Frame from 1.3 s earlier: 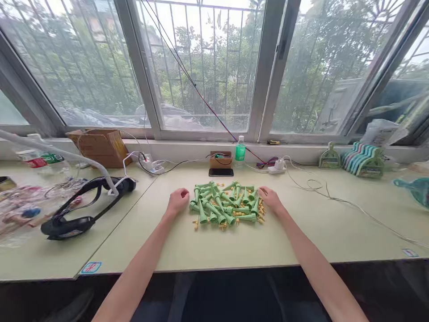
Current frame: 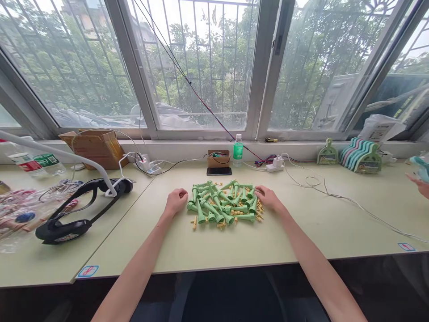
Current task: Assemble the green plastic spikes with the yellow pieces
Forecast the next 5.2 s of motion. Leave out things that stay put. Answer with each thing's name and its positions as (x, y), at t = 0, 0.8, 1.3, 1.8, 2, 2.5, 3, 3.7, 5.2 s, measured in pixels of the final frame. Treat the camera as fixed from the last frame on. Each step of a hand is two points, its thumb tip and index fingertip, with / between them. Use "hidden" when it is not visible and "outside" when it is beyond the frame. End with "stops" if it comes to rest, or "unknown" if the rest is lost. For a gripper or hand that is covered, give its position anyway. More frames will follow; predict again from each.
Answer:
left hand: (186, 196)/(188, 196) (186, 195)/(188, 196) (186, 195)/(189, 196) (186, 196)/(188, 196) (186, 196)/(189, 197) (188, 194)/(189, 197) (190, 191)/(190, 196) (216, 191)/(219, 191) (215, 192)/(219, 190)
right hand: (257, 192)/(254, 189) (257, 193)/(254, 189) (257, 193)/(253, 190) (257, 193)/(253, 190) (257, 193)/(253, 190) (256, 190)/(254, 189) (243, 193)/(241, 194) (245, 192)/(243, 195) (226, 192)/(226, 194)

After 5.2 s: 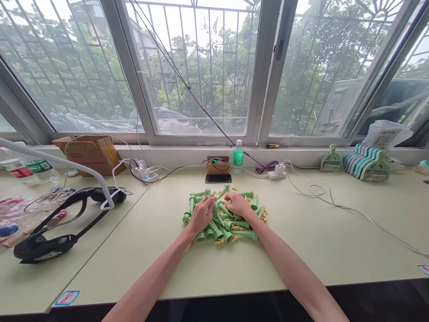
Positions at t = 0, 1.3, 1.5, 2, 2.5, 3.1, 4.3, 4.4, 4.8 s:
small yellow plastic piece: hidden hidden hidden hidden (226, 195) (231, 202) (226, 216) (223, 220) (218, 223)
left hand: (214, 203)/(218, 200) (214, 202)/(219, 199) (214, 203)/(219, 199) (214, 202)/(218, 199) (212, 201)/(217, 197) (215, 202)/(219, 198) (188, 191)/(190, 191) (187, 191)/(189, 190) (191, 190)/(193, 188)
right hand: (226, 202)/(226, 203) (226, 204)/(225, 203) (225, 204)/(225, 204) (226, 200)/(226, 203) (227, 195)/(227, 197) (233, 205)/(233, 206) (225, 219)/(223, 220) (223, 223)/(221, 223) (219, 226)/(218, 225)

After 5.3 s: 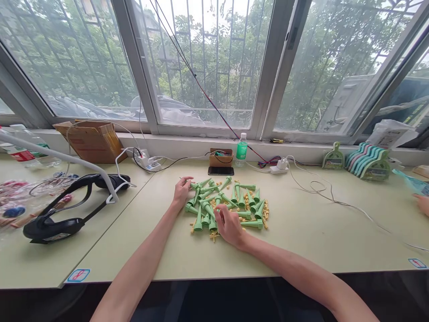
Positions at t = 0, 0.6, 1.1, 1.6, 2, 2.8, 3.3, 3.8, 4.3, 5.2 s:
green plastic spike: hidden hidden hidden hidden hidden hidden (201, 177) (214, 174) (233, 176) (234, 187)
small yellow plastic piece: (216, 209) (208, 208) (199, 203) (202, 205) (203, 231) (187, 225) (218, 224) (230, 210) (219, 215) (224, 211)
left hand: (192, 180)/(194, 179) (203, 176)/(204, 177) (206, 177)/(207, 178) (207, 177)/(208, 178) (207, 177)/(208, 179) (208, 176)/(208, 178) (205, 170)/(205, 172) (216, 169)/(217, 168) (236, 170)/(235, 170) (237, 184)/(240, 185)
right hand: (216, 213)/(215, 211) (211, 212)/(210, 211) (202, 208)/(201, 207) (203, 208)/(201, 208) (208, 235)/(206, 237) (193, 228)/(192, 228) (222, 227)/(220, 229) (234, 213)/(232, 215) (224, 218)/(222, 219) (228, 214)/(225, 216)

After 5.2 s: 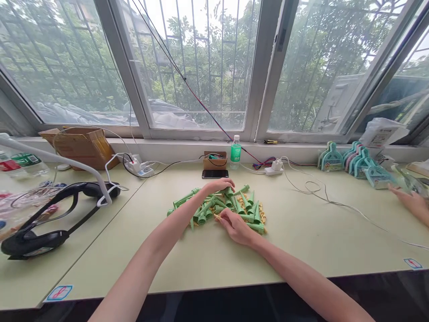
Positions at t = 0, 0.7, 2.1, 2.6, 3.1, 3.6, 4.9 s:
green plastic spike: (229, 191) (223, 187) (217, 197) (226, 223) (219, 212) (219, 213) (216, 217)
small yellow plastic piece: (217, 216) (217, 214) (232, 208) (233, 206) (230, 208) (226, 210) (225, 209)
left hand: (232, 187)/(235, 188) (223, 181)/(224, 182) (217, 190)/(217, 181) (229, 214)/(228, 204) (218, 202)/(217, 210) (217, 203)/(220, 210) (218, 203)/(215, 211)
right hand: (221, 220)/(219, 221) (222, 217)/(221, 220) (234, 209)/(233, 209) (236, 206)/(235, 207) (235, 207)/(232, 210) (231, 210)/(228, 215) (230, 209)/(227, 214)

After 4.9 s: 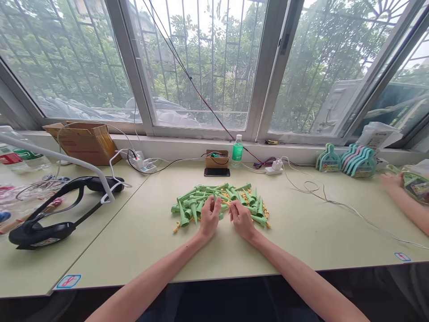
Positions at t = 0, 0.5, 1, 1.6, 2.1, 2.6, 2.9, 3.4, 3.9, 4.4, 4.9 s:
left hand: (220, 199)/(218, 207) (220, 199)/(219, 204) (221, 199)/(220, 204) (224, 201)/(223, 204) (231, 208)/(230, 211) (229, 206)/(228, 210) (225, 203)/(224, 206) (225, 202)/(223, 206) (225, 202)/(224, 206) (227, 204)/(226, 208) (228, 207)/(227, 211)
right hand: (232, 205)/(229, 210) (233, 205)/(230, 211) (234, 205)/(232, 211) (235, 206)/(236, 214) (235, 206)/(237, 215) (231, 207)/(232, 214) (234, 204)/(237, 213) stops

